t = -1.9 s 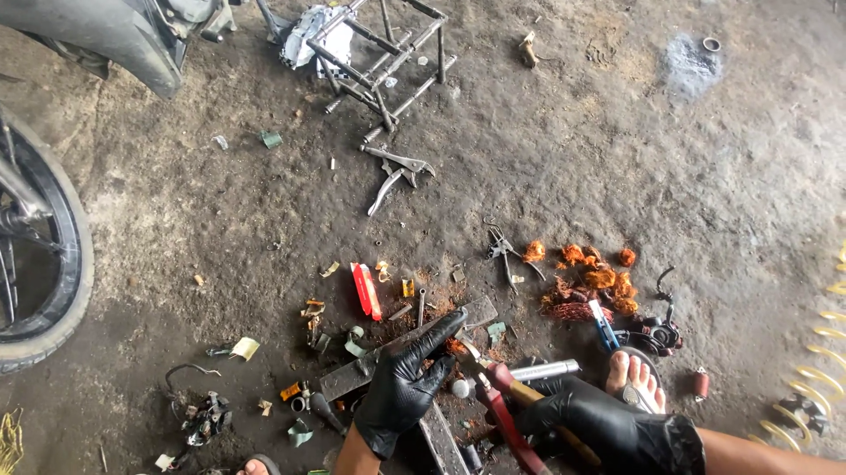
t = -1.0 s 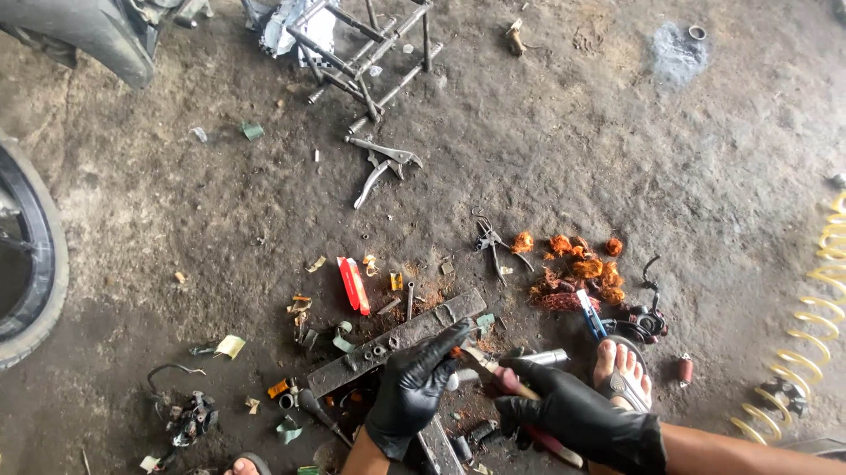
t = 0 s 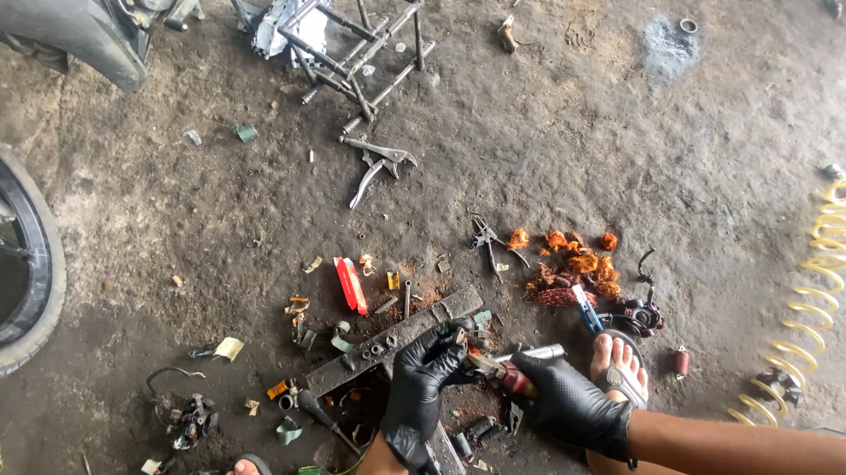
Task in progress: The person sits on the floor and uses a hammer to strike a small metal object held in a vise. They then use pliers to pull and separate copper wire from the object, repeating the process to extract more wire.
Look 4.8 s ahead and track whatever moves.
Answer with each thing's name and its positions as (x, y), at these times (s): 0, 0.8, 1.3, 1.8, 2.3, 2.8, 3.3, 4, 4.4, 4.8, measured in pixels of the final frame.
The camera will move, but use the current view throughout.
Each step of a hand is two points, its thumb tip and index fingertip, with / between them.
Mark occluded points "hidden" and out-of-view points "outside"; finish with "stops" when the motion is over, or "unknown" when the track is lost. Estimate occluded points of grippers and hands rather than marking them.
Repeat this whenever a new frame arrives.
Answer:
red and yellow handled cutting pliers: (510, 377) (513, 380) (514, 380) (509, 385) (513, 388) (510, 383) (519, 403) (511, 388) (510, 402) (512, 456)
small copper wire coil piece: (467, 344) (467, 349) (470, 346) (469, 342) (474, 347) (469, 343) (447, 329) (471, 349) (446, 321) (449, 326)
left hand: (459, 349)/(463, 325) (462, 350)/(458, 325) (469, 367)/(465, 335) (463, 358)/(458, 330) (465, 356)/(472, 334) (463, 353)/(468, 330) (448, 345)/(449, 322) (465, 358)/(464, 330) (443, 332)/(442, 306) (448, 337)/(447, 313)
right hand: (512, 377)/(511, 388) (521, 400)/(521, 397) (536, 379)/(602, 350) (519, 410)/(517, 406) (510, 400)/(518, 414) (497, 404)/(517, 420) (515, 431)/(529, 430) (505, 388)/(518, 415) (502, 420)/(512, 432) (480, 387)/(476, 376)

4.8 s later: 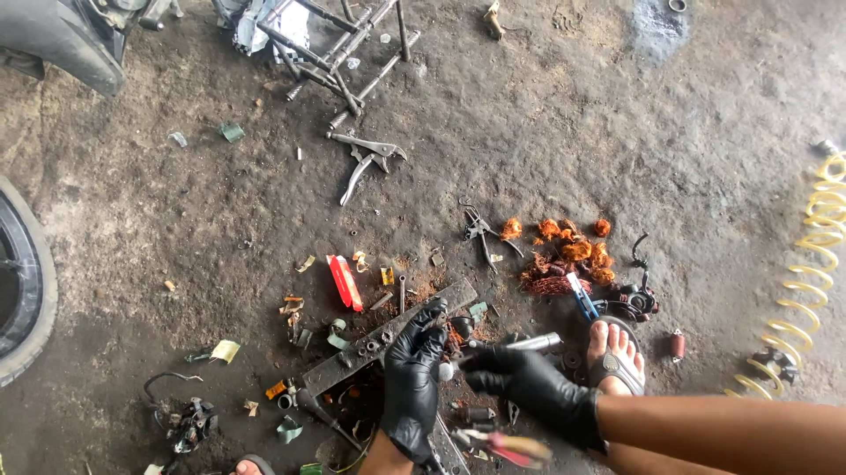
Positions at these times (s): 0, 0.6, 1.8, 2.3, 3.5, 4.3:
small copper wire coil piece: (440, 321) (458, 331) (448, 328) (432, 321) (480, 338) (428, 332)
left hand: (440, 332)/(438, 308) (467, 342)/(458, 325) (436, 337)/(433, 326) (422, 329)/(423, 317) (468, 339)/(468, 325) (413, 327)/(416, 316)
right hand: (473, 381)/(468, 370) (477, 354)/(481, 352) (486, 344)/(470, 363) (497, 335)/(484, 347) (480, 344)/(495, 352) (448, 330)/(434, 313)

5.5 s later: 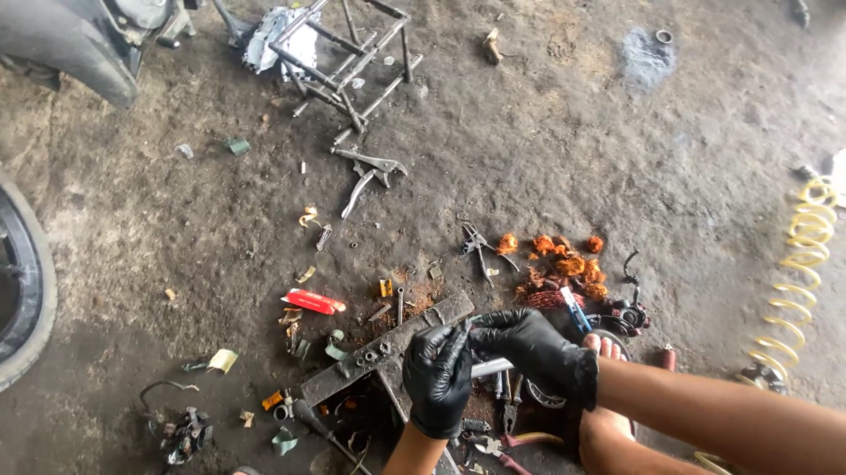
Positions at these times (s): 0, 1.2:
small copper wire coil piece: (468, 325) (519, 289)
left hand: (466, 342)/(465, 327) (514, 298)/(509, 292)
right hand: (475, 332)/(468, 336) (527, 300)/(520, 296)

